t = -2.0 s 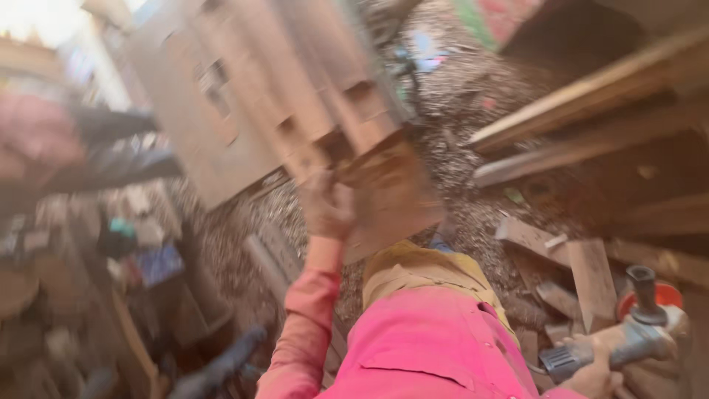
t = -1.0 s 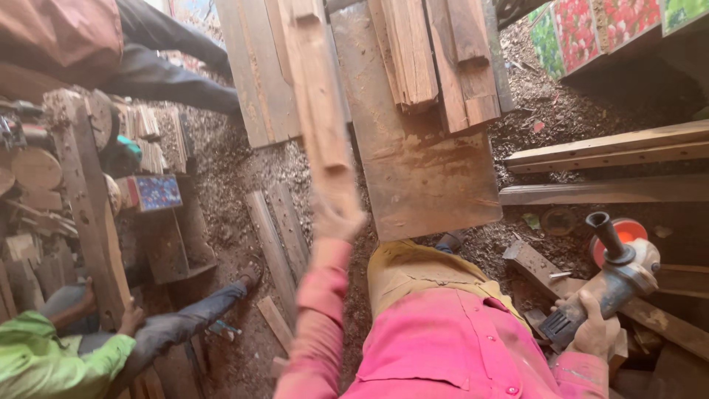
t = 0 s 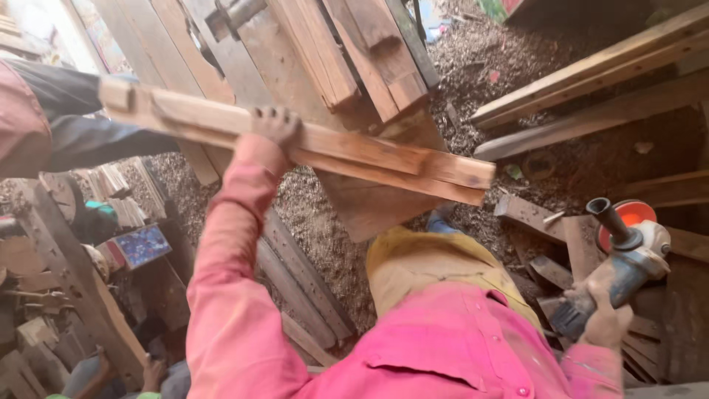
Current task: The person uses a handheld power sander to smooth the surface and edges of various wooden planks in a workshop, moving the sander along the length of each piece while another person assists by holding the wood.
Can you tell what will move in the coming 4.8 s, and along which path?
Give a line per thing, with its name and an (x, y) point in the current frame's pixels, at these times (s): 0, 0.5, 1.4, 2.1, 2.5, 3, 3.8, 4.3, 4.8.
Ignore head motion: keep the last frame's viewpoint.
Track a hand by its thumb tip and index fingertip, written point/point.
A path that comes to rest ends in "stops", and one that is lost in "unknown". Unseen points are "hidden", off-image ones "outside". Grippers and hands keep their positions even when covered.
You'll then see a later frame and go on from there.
handheld power sander with orange disc: (623, 266) (622, 236) (285, 236) (378, 217) (298, 241) (403, 225) (502, 180) (491, 188) (644, 150)
long notched wooden plank: (297, 141) (431, 161) (431, 166) stops
left hand: (291, 165)/(293, 120) (425, 195)/(412, 150) (282, 269)/(277, 267) (358, 245)/(345, 243) (293, 267)/(287, 263) (382, 252)/(367, 244) (470, 209)/(452, 200) (466, 217)/(446, 208) (597, 175)/(568, 163)
right hand: (593, 284)/(592, 282) (584, 265)/(605, 256) (302, 261)/(312, 234) (392, 250)/(403, 224) (318, 264)/(329, 239) (422, 258)/(432, 233) (531, 216)/(539, 195) (527, 223)/(530, 202) (658, 197)/(653, 191)

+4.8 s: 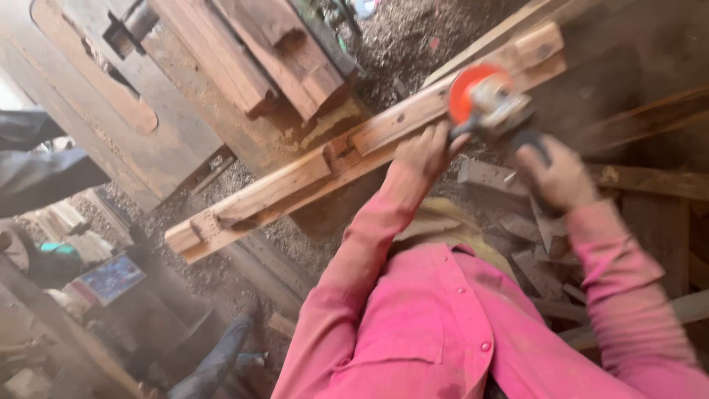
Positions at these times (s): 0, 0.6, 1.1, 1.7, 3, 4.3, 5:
handheld power sander with orange disc: (502, 113) (418, 160) (373, 210) (444, 177) (492, 138) (240, 287) (316, 244)
left hand: (464, 145)/(441, 138) (394, 197)/(377, 188) (357, 246)/(343, 242) (418, 208)/(401, 201) (462, 172)/(443, 164) (249, 316)/(246, 310) (314, 278)/(305, 265)
right hand: (521, 156)/(524, 148) (445, 195)/(452, 172) (396, 237)/(398, 212) (470, 209)/(474, 187) (520, 175)/(525, 157) (259, 301)/(264, 272) (335, 280)/(338, 243)

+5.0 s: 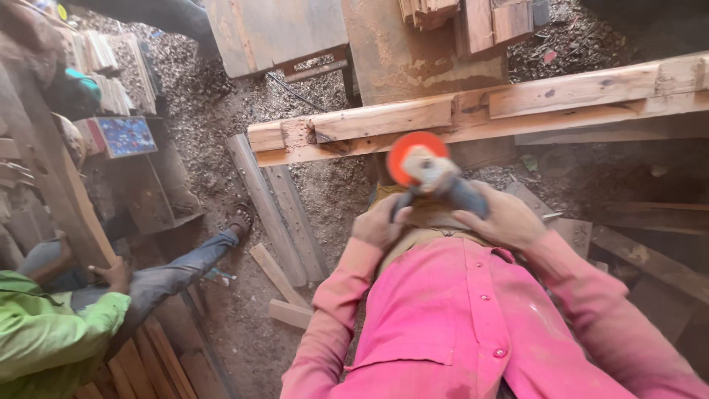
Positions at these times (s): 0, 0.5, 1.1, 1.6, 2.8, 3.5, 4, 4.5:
handheld power sander with orange disc: (436, 175) (445, 169) (589, 179) (589, 165) (382, 127) (315, 77) (338, 86) (465, 129)
long notched wooden plank: (473, 114) (473, 114) (490, 108) (477, 88) (472, 113) stops
left hand: (408, 210)/(399, 194) (382, 197)/(378, 182) (272, 148)/(277, 139) (263, 145)/(277, 159) (363, 169)/(349, 167) (292, 118)/(284, 124) (312, 128)/(302, 131) (424, 158)/(404, 158)
right hand: (455, 216)/(466, 184) (470, 219)/(475, 182) (565, 234)/(580, 213) (562, 218)/(578, 198) (404, 164)/(413, 121) (335, 116)/(350, 77) (357, 128)/(375, 91) (479, 177)/(496, 143)

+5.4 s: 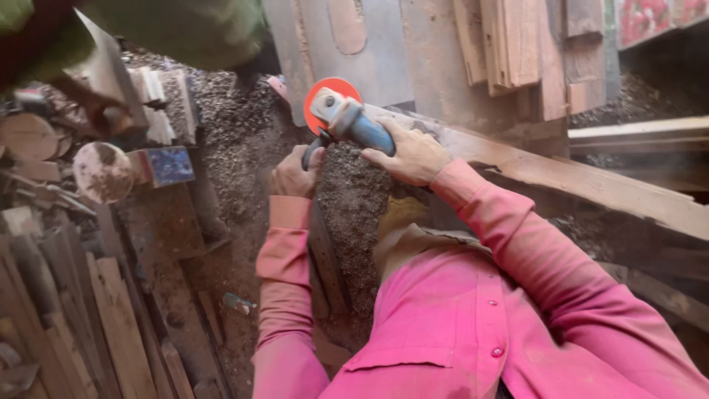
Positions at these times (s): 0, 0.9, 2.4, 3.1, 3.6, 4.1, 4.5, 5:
handheld power sander with orange disc: (347, 117) (434, 142) (530, 175) (534, 171) (591, 192) (664, 226) (676, 231) (555, 174)
left hand: (323, 148)/(312, 151) (399, 169)/(380, 173) (489, 193)/(470, 190) (499, 193)/(482, 184) (545, 205)/(525, 198) (620, 232)/(603, 217) (625, 235)/(607, 220) (506, 194)/(491, 185)
right hand: (367, 154)/(382, 119) (447, 181)/(463, 146) (542, 220)/(558, 189) (559, 219)/(569, 187) (611, 235)/(622, 205) (663, 272)/(676, 249) (669, 276)/(685, 251) (587, 216)/(590, 183)

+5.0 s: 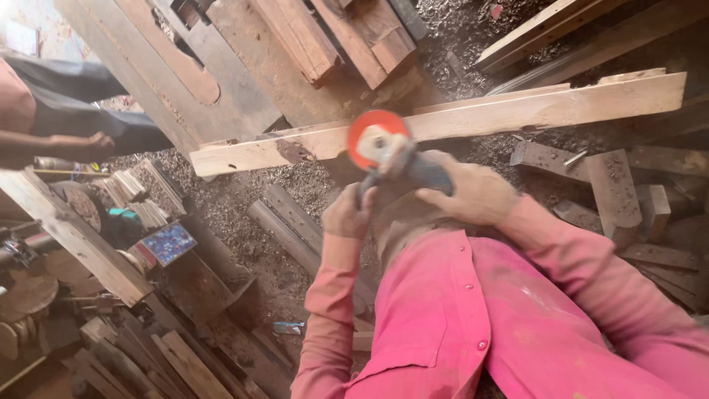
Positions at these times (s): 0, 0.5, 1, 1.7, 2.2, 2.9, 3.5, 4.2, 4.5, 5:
handheld power sander with orange disc: (397, 155) (500, 148) (617, 146) (678, 115) (675, 121) (476, 144) outside (645, 159) (576, 155) (491, 163)
long notched wooden plank: (421, 127) (421, 127) (421, 127) (421, 127) (421, 127) (421, 127) (424, 130) (434, 93) (421, 106) (396, 97)
left hand: (372, 189)/(360, 185) (462, 175)/(443, 168) (566, 165)/(540, 157) (621, 126)/(594, 117) (623, 129)/(589, 122) (449, 175)/(432, 166) (394, 153)/(390, 118) (371, 161)/(354, 129) (357, 157)/(343, 133) (348, 165)/(306, 137)
right hand: (419, 192)/(424, 152) (516, 194)/(532, 155) (617, 196)/(642, 164) (667, 167)/(674, 153) (662, 172)/(674, 159) (504, 189)/(514, 149) (668, 230)/(681, 221) (603, 209)/(615, 196) (555, 208)/(568, 190) (489, 217)/(501, 187)

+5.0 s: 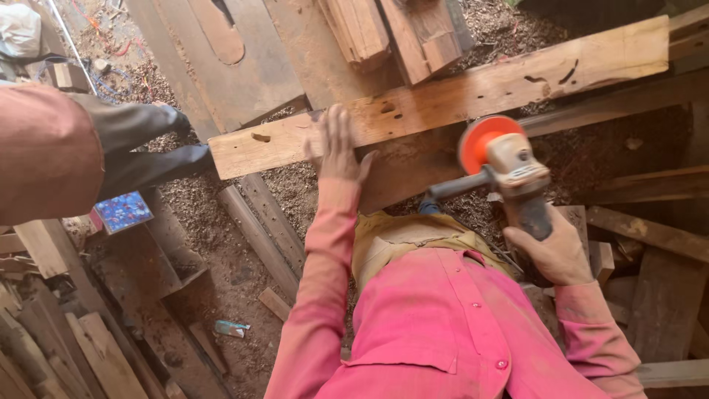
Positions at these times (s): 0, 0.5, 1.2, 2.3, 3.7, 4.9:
handheld power sander with orange disc: (518, 181) (317, 175) (272, 167) (285, 178) (291, 174) (313, 184)
long notched wooden plank: (427, 107) (406, 130) stops
left hand: (373, 156)/(342, 117) (292, 214)/(288, 208) (258, 209)/(258, 204) (267, 213)/(265, 210) (260, 208)/(263, 207) (286, 214)/(286, 212)
right hand: (508, 230)/(521, 206) (336, 205)/(348, 177) (290, 194)/(304, 170) (296, 204)/(309, 178) (309, 206)/(325, 180) (330, 213)/(344, 190)

